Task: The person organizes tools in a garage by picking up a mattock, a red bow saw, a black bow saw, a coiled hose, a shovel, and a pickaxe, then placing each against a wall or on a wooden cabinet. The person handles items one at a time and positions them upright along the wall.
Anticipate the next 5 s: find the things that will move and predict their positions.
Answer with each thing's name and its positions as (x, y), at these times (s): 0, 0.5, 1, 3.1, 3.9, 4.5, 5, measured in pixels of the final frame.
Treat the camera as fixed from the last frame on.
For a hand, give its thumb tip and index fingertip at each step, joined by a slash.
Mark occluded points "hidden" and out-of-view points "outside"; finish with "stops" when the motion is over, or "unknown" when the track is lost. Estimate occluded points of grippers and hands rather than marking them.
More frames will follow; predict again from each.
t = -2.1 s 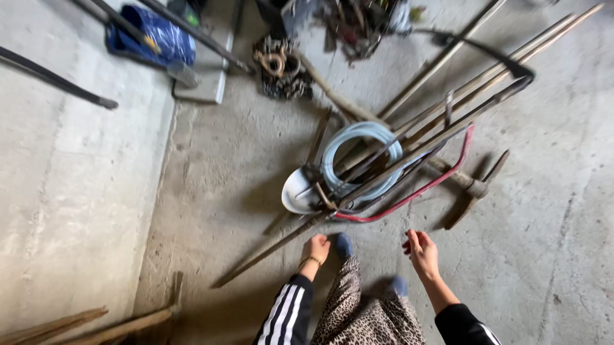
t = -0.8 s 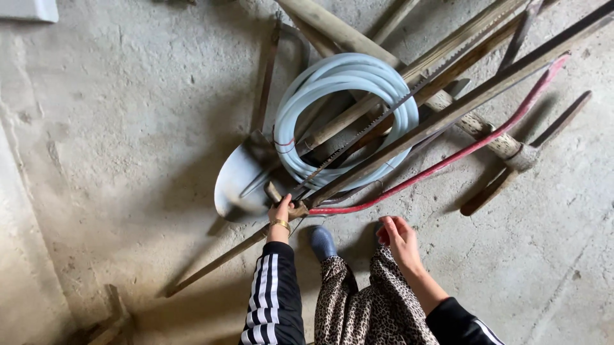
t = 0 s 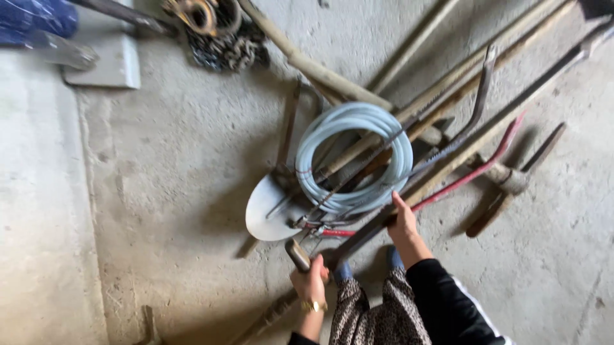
long dark wooden scythe handle with side grip: (413, 196) (463, 249) (516, 330) hidden hidden hidden hidden
left hand: (319, 257)/(322, 269) (303, 307)/(302, 333) outside unknown
right hand: (393, 191)/(392, 196) (415, 208)/(420, 220) (411, 266)/(421, 249) unknown

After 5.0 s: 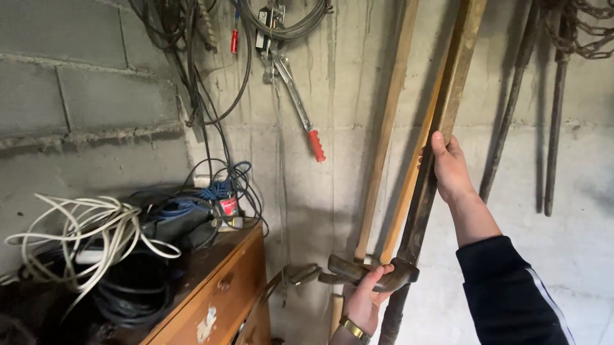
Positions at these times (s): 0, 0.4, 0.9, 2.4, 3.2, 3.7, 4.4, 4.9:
long dark wooden scythe handle with side grip: (429, 172) (411, 156) (409, 152) (413, 171) (397, 176) (394, 184) (318, 321) (318, 321)
left hand: (381, 269)/(388, 268) (374, 243)/(377, 243) (378, 231)/(384, 233) (380, 256)/(387, 255) (363, 255)/(359, 253) (365, 258)/(358, 256) (392, 306)/(387, 300) outside
right hand: (437, 131)/(434, 142) (417, 121)/(414, 125) (411, 127)/(408, 136) (414, 155)/(411, 160) (380, 213)/(381, 211) (379, 223)/(380, 220) (396, 259)/(401, 252) outside

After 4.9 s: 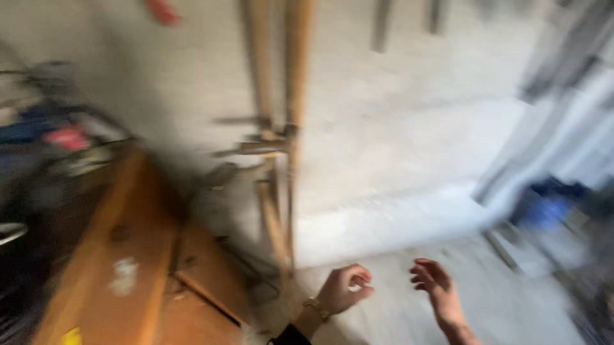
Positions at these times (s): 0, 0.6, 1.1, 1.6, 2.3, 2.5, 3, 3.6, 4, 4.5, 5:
left hand: (375, 290)/(372, 281) outside outside outside outside outside outside outside outside outside outside
right hand: (419, 268)/(416, 262) outside outside outside outside outside outside outside outside outside outside

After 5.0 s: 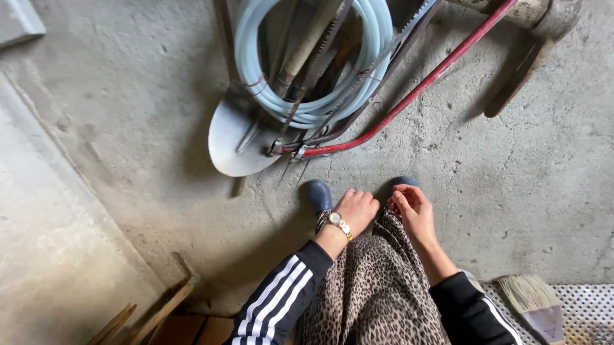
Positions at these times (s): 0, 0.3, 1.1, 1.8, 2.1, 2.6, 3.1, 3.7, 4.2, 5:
red bow saw: (436, 73) (436, 73) (435, 93) (452, 93) (465, 105) (531, 184) outside hidden hidden hidden
left hand: (374, 206)/(373, 207) (356, 166)/(357, 166) (339, 161)/(341, 151) (357, 185)/(349, 178) (351, 190)/(347, 182) (330, 247)/(326, 239) (303, 308)/(306, 301) outside outside outside
right hand: (394, 192)/(395, 187) (396, 190)/(397, 186) (400, 212)/(397, 208) (403, 214)/(400, 210) (413, 227)/(411, 221) (439, 254)/(439, 241) (465, 302)/(459, 322) outside unknown

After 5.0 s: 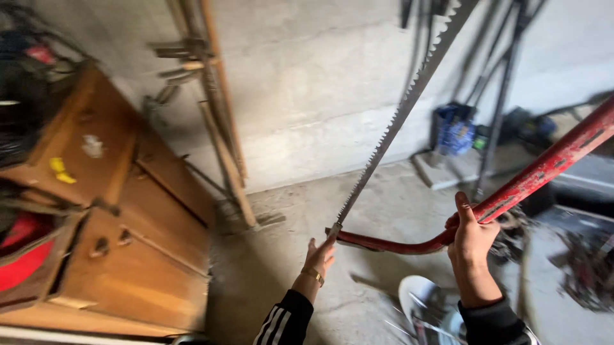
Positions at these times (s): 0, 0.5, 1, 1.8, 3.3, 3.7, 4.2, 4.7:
red bow saw: (547, 168) (397, 86) (310, 30) outside outside outside outside outside
left hand: (334, 235)/(312, 238) (263, 231)/(269, 227) (245, 232)/(251, 227) (202, 216)/(217, 207) (34, 57)/(26, 55) outside outside outside
right hand: (460, 193)/(462, 219) (343, 162)/(349, 184) (289, 141)/(294, 149) (194, 106)/(215, 122) (0, 23)/(19, 25) outside outside outside

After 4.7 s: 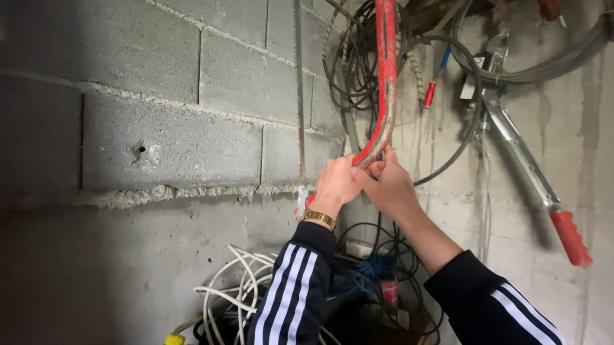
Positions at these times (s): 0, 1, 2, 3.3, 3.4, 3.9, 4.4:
red bow saw: (386, 58) (368, 67) (385, 93) (398, 99) (399, 94) (405, 149) (405, 149)
left hand: (355, 173)/(354, 173) (361, 174)/(363, 175) (376, 201)/(372, 214) (399, 221)/(390, 190) (414, 224)/(404, 187) (532, 275)/(510, 233) outside
right hand: (353, 172)/(385, 146) (348, 171)/(381, 150) (372, 201)/(401, 191) (398, 225)/(428, 208) (407, 227)/(441, 211) (512, 298)/(559, 276) outside

